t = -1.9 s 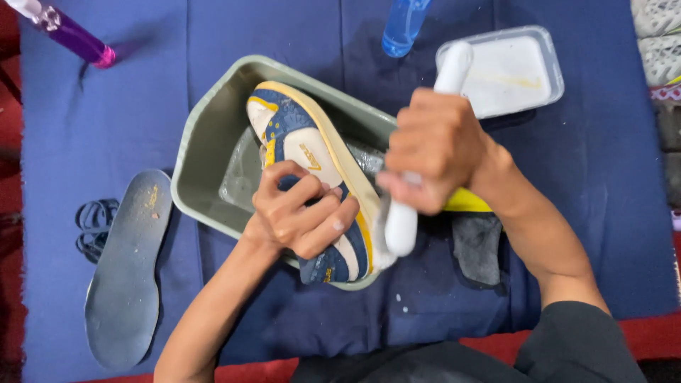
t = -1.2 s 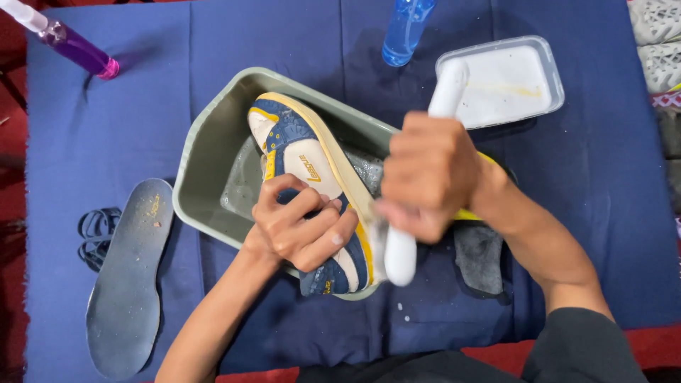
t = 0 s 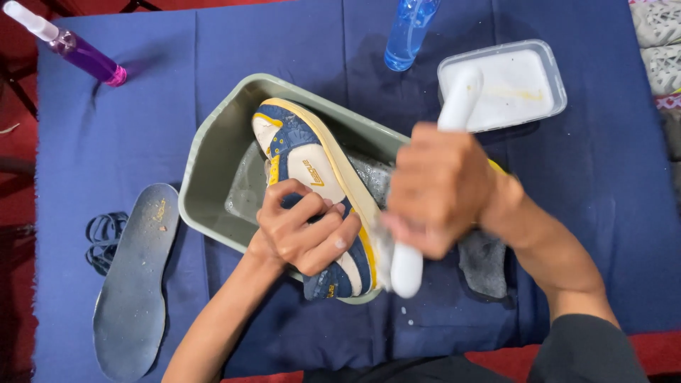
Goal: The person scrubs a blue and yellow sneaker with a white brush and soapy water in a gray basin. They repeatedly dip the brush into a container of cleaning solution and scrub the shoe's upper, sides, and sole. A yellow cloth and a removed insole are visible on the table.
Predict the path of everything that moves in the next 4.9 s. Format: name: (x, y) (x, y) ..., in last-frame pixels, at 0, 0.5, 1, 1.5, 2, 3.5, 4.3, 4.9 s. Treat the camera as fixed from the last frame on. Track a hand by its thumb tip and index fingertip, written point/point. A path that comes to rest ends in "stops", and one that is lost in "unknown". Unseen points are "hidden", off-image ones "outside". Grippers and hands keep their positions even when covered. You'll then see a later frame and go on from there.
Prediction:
blue and yellow sneaker: (318, 198) (319, 198) (319, 198) (340, 190) (348, 185) (356, 170) (352, 162) (351, 159)
white scrub brush: (435, 182) (439, 158) (476, 198) (494, 219) (508, 207) (529, 167) (518, 198) (515, 185)
gray plastic basin: (301, 187) (301, 187) (301, 187) (321, 177) (320, 178) (315, 183) stops
left hand: (335, 203)/(351, 215) (333, 204)/(352, 215) (343, 199)/(357, 209) (371, 188)/(380, 184) (364, 179)/(397, 165) (394, 135)/(410, 119) (393, 114)/(395, 101) (389, 107)/(395, 98)
right hand: (380, 203)/(421, 203) (384, 189)/(426, 191) (410, 236)/(447, 236) (429, 238)/(463, 239) (455, 218)/(478, 226) (480, 178)/(501, 188) (475, 184)/(499, 205) (468, 180)/(489, 195)

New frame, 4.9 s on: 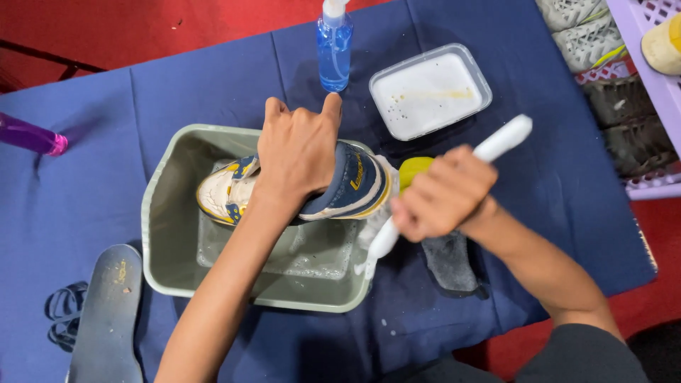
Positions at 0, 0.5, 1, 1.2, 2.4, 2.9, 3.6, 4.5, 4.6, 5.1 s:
white scrub brush: (448, 187) (476, 164) (460, 184) (457, 187) (483, 151) (477, 157) (491, 152) (487, 140) (468, 163) (482, 142)
right hand: (404, 190)/(428, 200) (422, 168)/(448, 185) (406, 191)/(433, 204) (403, 184)/(434, 201) (431, 147)/(457, 167) (421, 160)/(444, 179) (430, 157)/(453, 177) (434, 140)/(456, 163) (424, 153)/(446, 176) (432, 141)/(453, 162)

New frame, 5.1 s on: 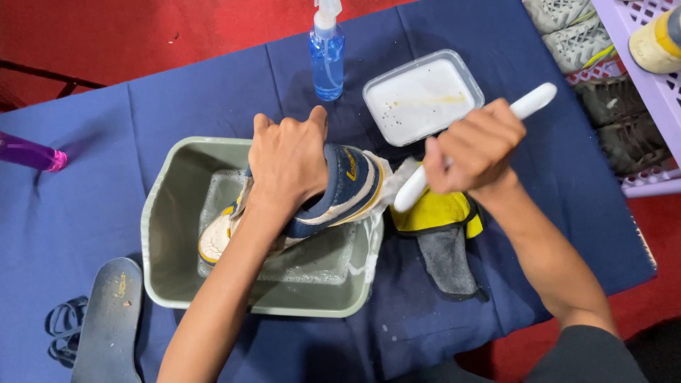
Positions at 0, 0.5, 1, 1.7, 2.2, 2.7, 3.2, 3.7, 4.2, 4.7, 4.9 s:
white scrub brush: (472, 148) (441, 191) (462, 163) (445, 186) (470, 160) (462, 165) (443, 180) (470, 149) (444, 183) (445, 179) (471, 153)
left hand: (309, 143)/(317, 136) (309, 143)/(316, 137) (305, 150)/(317, 130) (313, 145)/(317, 142) (306, 140)/(312, 149) (304, 143)/(315, 148) (305, 147)/(317, 147) stops
right hand: (423, 148)/(446, 168) (401, 183)/(423, 198) (417, 157)/(441, 175) (403, 180)/(427, 197) (416, 151)/(440, 172) (407, 161)/(428, 179) (399, 166)/(419, 186) (420, 151)/(442, 169) (397, 181)/(419, 193) (402, 167)/(425, 185) (419, 151)/(435, 173)

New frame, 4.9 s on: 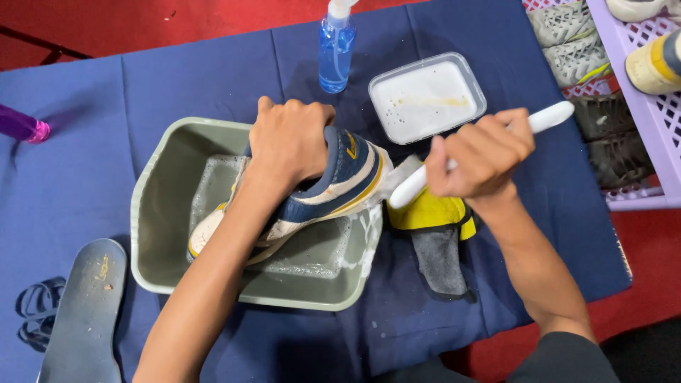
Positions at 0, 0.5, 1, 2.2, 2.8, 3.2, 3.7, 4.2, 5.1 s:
blue and yellow sneaker: (293, 193) (293, 195) (293, 195) (289, 195) (291, 192) (291, 193) (294, 193) (299, 198) (315, 200)
white scrub brush: (480, 155) (442, 188) (462, 170) (474, 163) (467, 167) (448, 180) (469, 149) (451, 176) (451, 174)
gray plastic basin: (256, 213) (256, 213) (256, 213) (256, 213) (256, 213) (256, 213) (256, 213) (256, 213) (277, 203)
left hand: (310, 140)/(323, 136) (306, 138)/(321, 137) (308, 137)/(321, 138) (310, 130)/(318, 139) (315, 124)/(320, 129) (311, 125)/(326, 122) (321, 141)/(343, 130) (341, 159)/(332, 149) (361, 166)/(343, 181)
right hand: (429, 149)/(441, 172) (401, 175)/(418, 191) (417, 158)/(434, 177) (424, 150)/(441, 174) (416, 157)/(427, 178) (409, 161)/(426, 182) (425, 144)/(438, 166) (409, 171)/(431, 186) (420, 190)/(438, 201)

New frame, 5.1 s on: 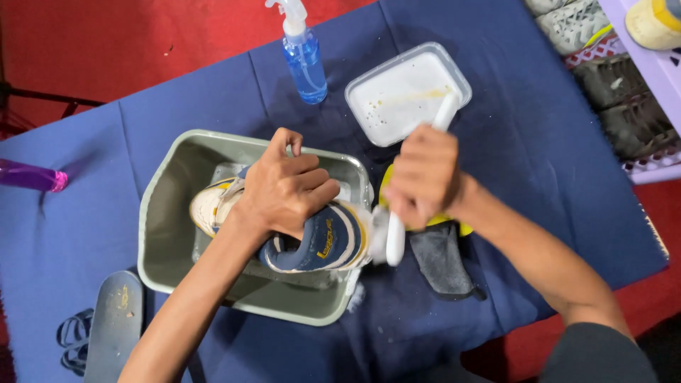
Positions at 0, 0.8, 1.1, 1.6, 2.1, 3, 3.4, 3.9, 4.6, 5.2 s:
blue and yellow sneaker: (285, 221) (280, 224) (274, 222) (244, 244) (232, 260) (232, 265) (245, 260) (248, 252) (260, 241) (261, 236)
white scrub brush: (417, 179) (442, 274) (404, 295) (415, 268) (371, 188) (327, 257) (328, 205) (353, 251) (383, 224) (392, 257)
gray plastic basin: (256, 226) (256, 227) (250, 224) (234, 208) (237, 211) (240, 220) (246, 216) stops
left hand: (324, 183)/(314, 198) (308, 204)/(343, 188) (311, 203)/(338, 207) (284, 237)/(312, 252) (250, 264)/(264, 273) (222, 278)/(254, 267) (232, 260)/(269, 252) (246, 246)/(269, 244) (268, 217)/(303, 210) (267, 218)/(302, 207)
right hand: (385, 200)/(410, 206) (405, 283)/(434, 278) (374, 304)/(401, 295) (370, 277)/(410, 274) (330, 214)/(372, 198) (287, 287)/(326, 266) (295, 242)/(334, 236) (308, 291)/(351, 274) (341, 242)/(375, 244) (342, 290)/(375, 272)

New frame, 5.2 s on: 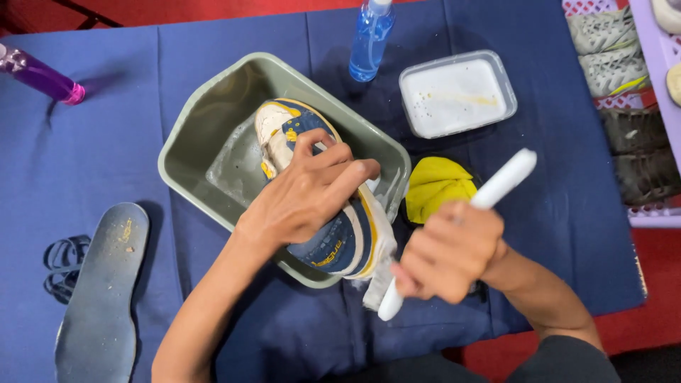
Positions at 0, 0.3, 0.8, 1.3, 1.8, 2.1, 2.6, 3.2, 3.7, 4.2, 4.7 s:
blue and yellow sneaker: (321, 190) (319, 190) (321, 193) (322, 187) (320, 189) (320, 187) (319, 188) (321, 186) (320, 184) (315, 180) (311, 181)
white scrub brush: (454, 234) (458, 237) (464, 209) (483, 191) (468, 187) (447, 173) (422, 173) (413, 161) (412, 172) (413, 191) (414, 192)
left hand: (331, 174)/(367, 171) (328, 172)/(364, 173) (325, 169)/(361, 174) (327, 166)/(361, 171) (357, 201)/(346, 189) (355, 202)/(348, 189) (351, 199)/(344, 192) (348, 193)/(342, 190) (345, 187)/(343, 187) (345, 192)/(344, 184) (350, 191)/(352, 178)
right hand: (405, 255)/(426, 248) (401, 246)/(429, 250) (414, 219)/(439, 229) (420, 223)/(442, 232) (412, 221)/(430, 217) (396, 206)/(430, 207) (382, 197)/(410, 198) (374, 182)/(401, 185) (374, 195)/(404, 196) (371, 205)/(403, 205) (373, 204)/(404, 204)

